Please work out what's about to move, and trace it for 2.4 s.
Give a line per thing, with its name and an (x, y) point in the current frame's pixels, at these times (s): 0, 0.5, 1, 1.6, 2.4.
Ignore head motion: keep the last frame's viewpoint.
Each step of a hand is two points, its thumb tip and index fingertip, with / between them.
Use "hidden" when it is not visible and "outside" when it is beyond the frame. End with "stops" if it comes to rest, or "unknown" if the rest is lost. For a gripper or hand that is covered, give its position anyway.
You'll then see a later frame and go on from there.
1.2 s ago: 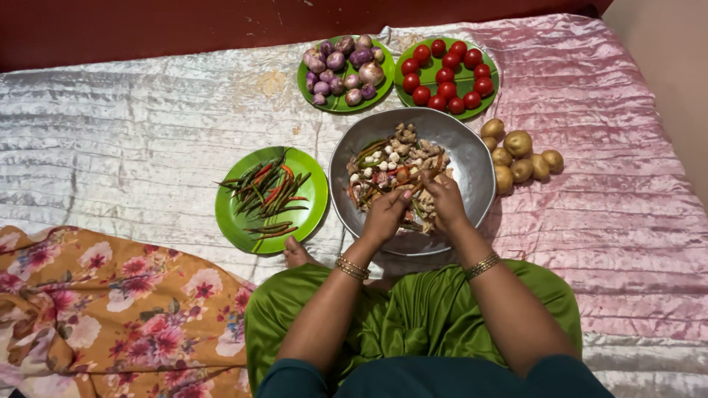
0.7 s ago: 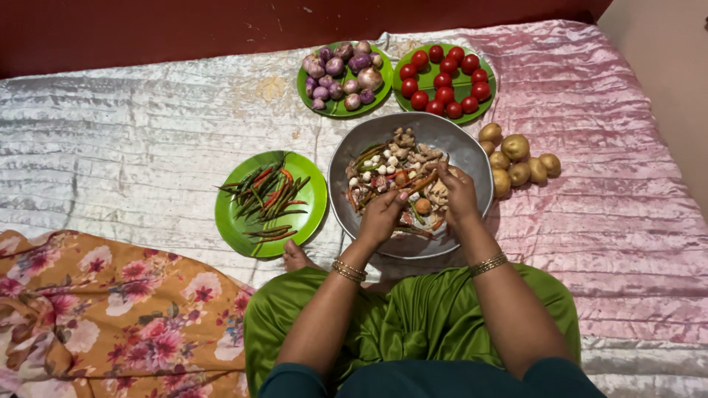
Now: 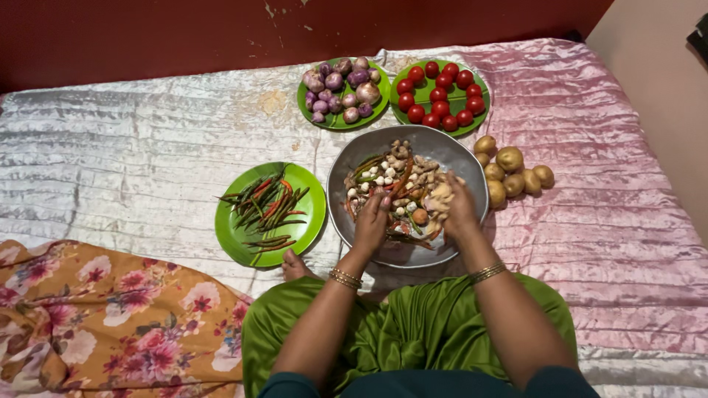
bunch of ginger pieces: (439, 199) (408, 222) (406, 221) (403, 227) (441, 198)
left hand: (387, 200)/(390, 198) (399, 211)/(400, 200) (393, 205)/(391, 202) (391, 205)/(391, 204) (381, 196)/(378, 203)
right hand: (452, 172)/(440, 178) (409, 193)/(400, 194) (411, 191)/(401, 192) (398, 199)/(392, 201) (454, 171)/(443, 170)

